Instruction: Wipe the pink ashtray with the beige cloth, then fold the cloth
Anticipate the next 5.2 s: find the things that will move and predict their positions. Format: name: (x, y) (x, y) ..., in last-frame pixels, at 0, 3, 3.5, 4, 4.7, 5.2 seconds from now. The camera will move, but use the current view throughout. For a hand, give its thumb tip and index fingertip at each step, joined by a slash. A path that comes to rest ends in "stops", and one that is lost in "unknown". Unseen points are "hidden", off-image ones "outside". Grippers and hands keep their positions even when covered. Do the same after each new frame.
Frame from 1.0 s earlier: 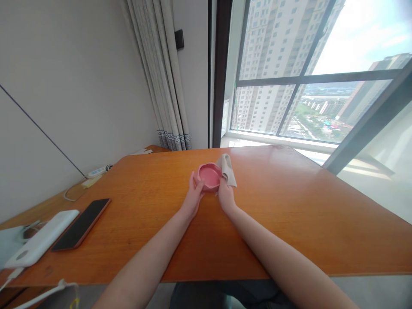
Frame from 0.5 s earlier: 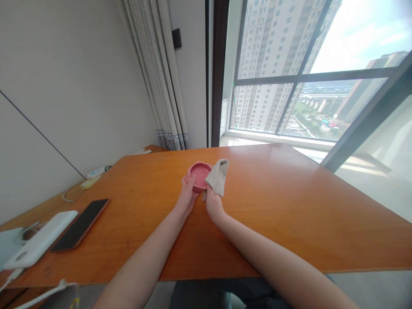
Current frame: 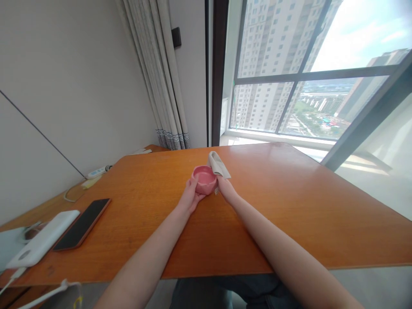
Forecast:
pink ashtray: (204, 179) (203, 176) (206, 185) (208, 186) (192, 171) (208, 180)
beige cloth: (218, 167) hidden (214, 165) (213, 165) (206, 190) (216, 189)
left hand: (198, 175)/(199, 174) (198, 175)/(200, 171) (199, 176)/(201, 174) (200, 177)/(200, 171) (183, 169)/(188, 166) unknown

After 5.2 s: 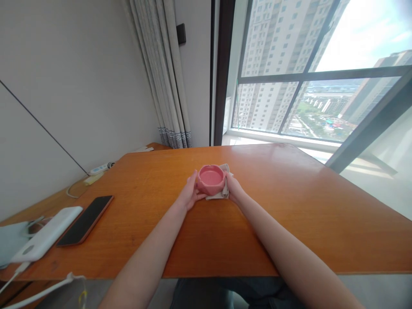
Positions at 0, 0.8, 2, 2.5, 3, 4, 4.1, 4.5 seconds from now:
pink ashtray: (211, 179) (211, 185) (211, 189) (212, 181) (207, 177) (192, 167) (192, 167) (213, 174)
beige cloth: (219, 189) (217, 194) (218, 181) (223, 180) (217, 187) (208, 191) (208, 198) (208, 202)
right hand: (220, 172)/(216, 173) (216, 174)/(214, 176) (218, 176)/(216, 176) (219, 174)/(217, 174) (218, 173)/(214, 171) (214, 179)/(210, 178) (214, 178)/(216, 173) (220, 170)/(216, 170)

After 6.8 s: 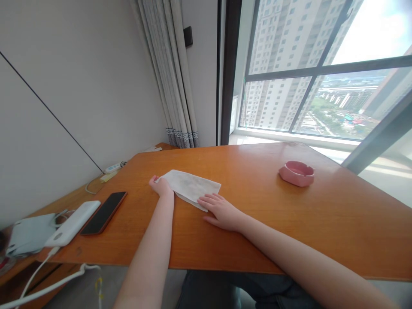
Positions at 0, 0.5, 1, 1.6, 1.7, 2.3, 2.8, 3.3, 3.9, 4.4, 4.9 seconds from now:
beige cloth: (191, 187) (213, 178) (216, 180) (216, 182) (216, 182) (218, 190) (218, 190) (220, 190) (222, 189) (214, 188) (210, 187)
left hand: (163, 179)/(156, 176) (208, 191)/(211, 186) (199, 188)/(201, 188) (197, 188)/(199, 191) (198, 182)/(198, 188) (212, 184)/(210, 185) (206, 185)/(202, 177) (209, 188)/(207, 180) (197, 186)/(193, 184) (188, 182)/(186, 184) (184, 187)/(181, 179)
right hand: (207, 213)/(199, 199) (236, 185)/(237, 183) (236, 187)/(235, 188) (231, 193)/(233, 195) (227, 187)/(234, 195) (225, 188)/(229, 188) (226, 188)/(233, 178) (224, 188)/(228, 180) (216, 188)/(217, 179) (227, 184)/(232, 175) (227, 186)/(233, 177)

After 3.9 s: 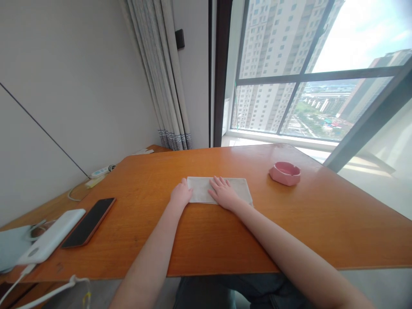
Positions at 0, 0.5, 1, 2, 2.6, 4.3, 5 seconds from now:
beige cloth: (216, 191) (207, 190) (204, 189) (206, 190) (207, 190) (263, 186) (318, 208)
left hand: (191, 189)/(186, 187) (181, 185)/(179, 187) (177, 191)/(174, 182) (218, 197)/(223, 188) (208, 190)/(206, 180) (207, 187)/(208, 180) (209, 190)/(211, 187)
right hand: (209, 190)/(211, 181) (220, 185)/(225, 177) (220, 188)/(226, 179) (220, 193)/(222, 182) (206, 194)/(209, 183) (270, 177)/(264, 168) (283, 175)/(282, 164)

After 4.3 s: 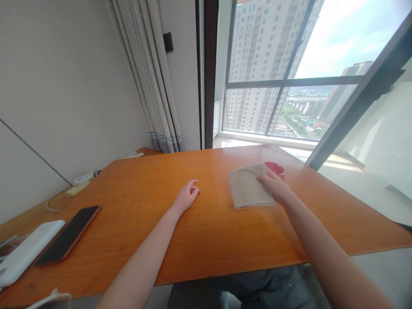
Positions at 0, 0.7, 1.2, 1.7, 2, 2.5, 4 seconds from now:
beige cloth: (250, 186) (299, 205) stops
left hand: (197, 190)/(199, 182) (199, 192)/(202, 189) (202, 203)/(205, 200) (202, 203)/(206, 201) (202, 203)/(206, 202) (202, 203)/(206, 201) (205, 191)/(206, 194)
right hand: (257, 177)/(252, 169) (269, 175)/(268, 164) (198, 200)/(189, 193) (201, 201)/(191, 194) (201, 201)/(191, 194) (200, 201)/(191, 194) (259, 172)/(265, 171)

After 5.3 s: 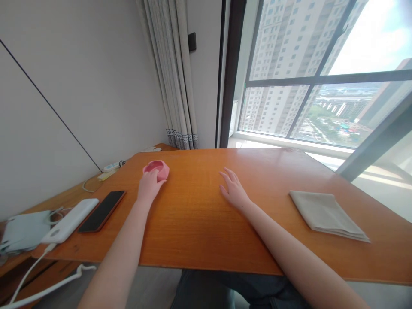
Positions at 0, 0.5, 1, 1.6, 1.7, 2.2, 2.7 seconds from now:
pink ashtray: (156, 171) (143, 178) (140, 180) stops
beige cloth: (325, 215) (325, 215) (325, 215) (322, 213) (328, 215) (253, 202) hidden
left hand: (165, 180)/(160, 173) (152, 184)/(148, 175) (150, 184)/(146, 177) (177, 184)/(180, 180) (178, 184)/(181, 180) (198, 199)/(199, 187) unknown
right hand: (222, 186)/(219, 173) (224, 186)/(220, 175) (224, 186)/(220, 176) (312, 196)/(320, 195) (320, 199)/(330, 200) (251, 188)/(255, 187) (223, 180)/(222, 174)

